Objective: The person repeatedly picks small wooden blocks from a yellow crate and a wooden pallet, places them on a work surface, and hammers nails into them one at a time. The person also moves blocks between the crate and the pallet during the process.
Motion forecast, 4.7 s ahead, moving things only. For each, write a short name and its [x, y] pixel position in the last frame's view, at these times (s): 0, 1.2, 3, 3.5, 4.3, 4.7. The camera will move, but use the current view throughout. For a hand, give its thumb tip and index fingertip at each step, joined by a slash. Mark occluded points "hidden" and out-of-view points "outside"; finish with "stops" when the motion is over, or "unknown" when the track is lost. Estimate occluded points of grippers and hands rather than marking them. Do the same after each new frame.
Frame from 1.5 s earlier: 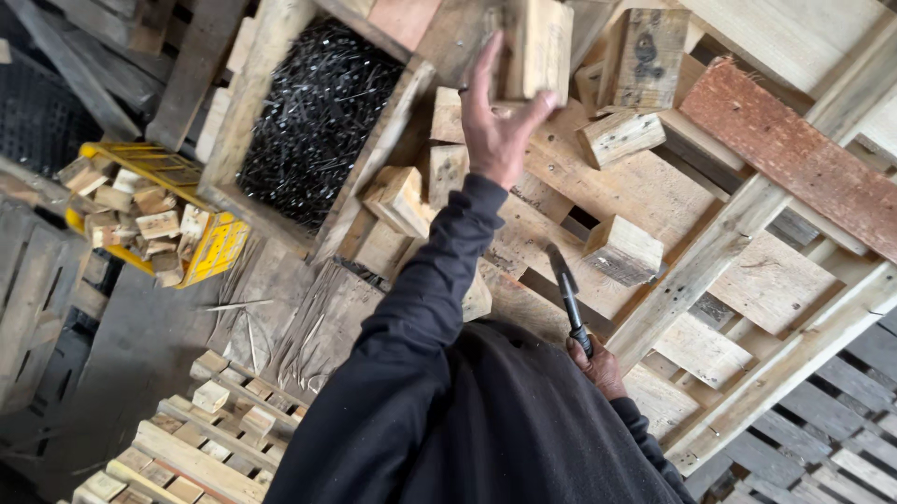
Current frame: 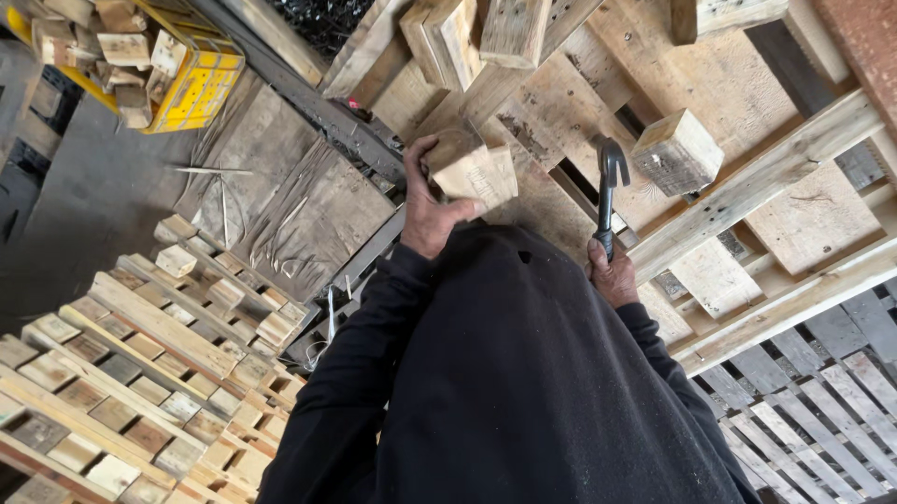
claw hammer: [607, 199] [727, 353] [581, 215] [571, 222] [586, 199] [605, 183]
wooden block with dark nail marks: [472, 171] [521, 161] [490, 180] [490, 180] [490, 180] hidden
wooden block with reddish end grain: outside outside outside outside [569, 71] [489, 181]
left hand: [477, 205]/[437, 138] [515, 205]/[479, 148] outside outside [515, 136]/[473, 51] [504, 192]/[462, 142]
right hand: [592, 240]/[589, 253] [608, 352]/[592, 306] [580, 259]/[587, 269] [572, 258]/[581, 266] [583, 240]/[593, 243] [596, 225]/[602, 235]

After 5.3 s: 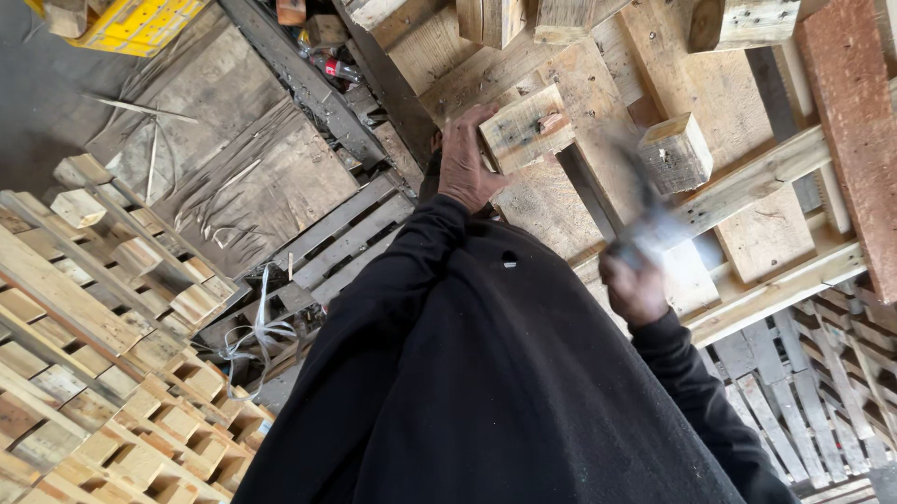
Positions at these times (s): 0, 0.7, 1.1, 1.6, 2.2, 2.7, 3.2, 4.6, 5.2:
claw hammer: [642, 217] [663, 162] [598, 184] [586, 192] [584, 203] [627, 143] [589, 187] [589, 161] [613, 155]
left hand: [521, 174]/[492, 111] [528, 171]/[495, 108] [526, 178]/[495, 115] [522, 173]/[493, 114] [525, 175]/[492, 114] [523, 170]/[489, 110] [529, 178]/[499, 117] [538, 179]/[500, 115] [529, 172]/[494, 114]
right hand: [608, 252]/[607, 256] [657, 244]/[637, 257] [607, 233]/[596, 260] [606, 240]/[594, 249] [591, 257]/[599, 248] [634, 204]/[661, 204] [603, 253]/[596, 258] [611, 235]/[603, 252] [637, 230]/[628, 242]

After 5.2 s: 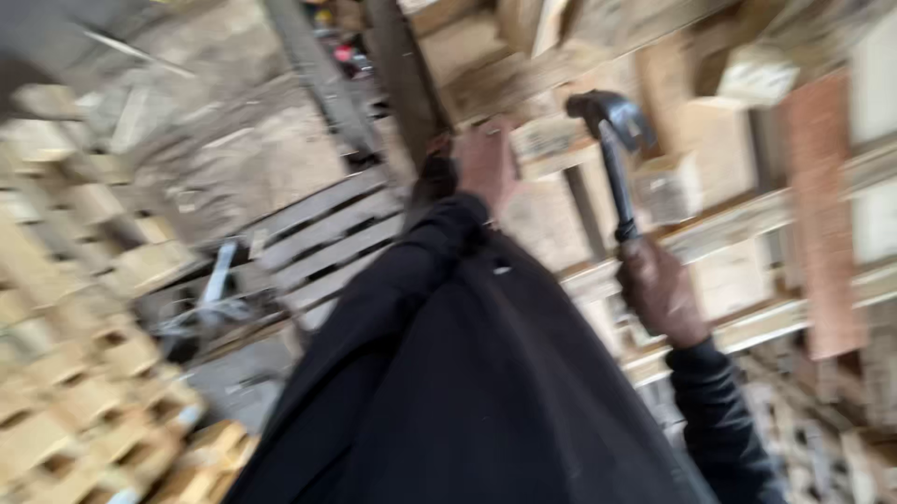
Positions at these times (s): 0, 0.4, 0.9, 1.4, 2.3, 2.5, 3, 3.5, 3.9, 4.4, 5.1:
claw hammer: [617, 175] [634, 222] [558, 242] [575, 251] [568, 233] [763, 345] [722, 209] [616, 208] [590, 250] [590, 245] [649, 214]
wooden block with reddish end grain: [549, 141] [535, 108] [507, 138] [515, 175] [523, 171] [509, 173] [514, 172] [523, 158] [524, 85] [586, 106] [585, 118]
left hand: [529, 183]/[506, 122] [537, 158]/[504, 110] [501, 175]/[465, 131] [464, 144]/[501, 189] [522, 222]/[490, 151] [511, 213]/[480, 155] [511, 212]/[482, 158] [512, 198]/[478, 144] [521, 125]/[496, 63] [575, 142]/[590, 82] [568, 146]/[589, 94]
right hand: [630, 246]/[616, 259] [617, 280]/[593, 285] [563, 282]/[557, 299] [573, 292]/[558, 299] [574, 285]/[562, 295] [702, 365]/[661, 340] [653, 288]/[628, 284] [604, 264]/[587, 277] [577, 280]/[561, 300] [578, 280]/[560, 294] [607, 254]/[591, 255]

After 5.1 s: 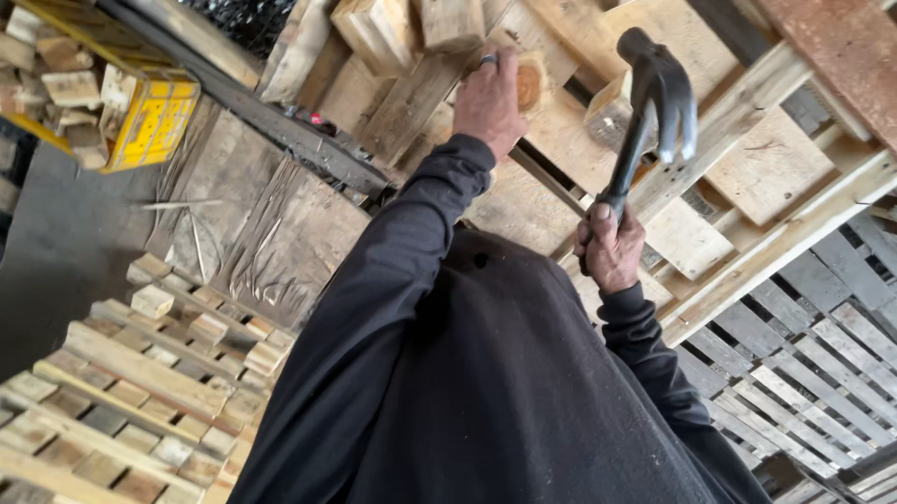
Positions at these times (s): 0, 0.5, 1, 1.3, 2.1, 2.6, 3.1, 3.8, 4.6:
claw hammer: [632, 147] [622, 159] [619, 133] [599, 221] [620, 127] [587, 142] [576, 173] [537, 230] [586, 176]
wooden block with reddish end grain: [520, 80] [520, 80] [529, 69] [472, 122] [516, 122] [522, 123] [520, 123] [492, 173] outside
left hand: [519, 114]/[510, 56] [512, 113]/[508, 53] [531, 110]/[513, 42] [487, 171]/[423, 116] [511, 170]/[465, 132] [515, 176]/[469, 136] [508, 177]/[464, 141] [491, 205]/[457, 158] outside
right hand: [600, 211]/[591, 213] [605, 216]/[594, 218] [603, 195]/[594, 193] [595, 267]/[587, 261] [641, 222]/[639, 217] [621, 219]/[634, 226] [605, 239]/[615, 243] [568, 272]/[573, 271] [580, 206]/[578, 232]

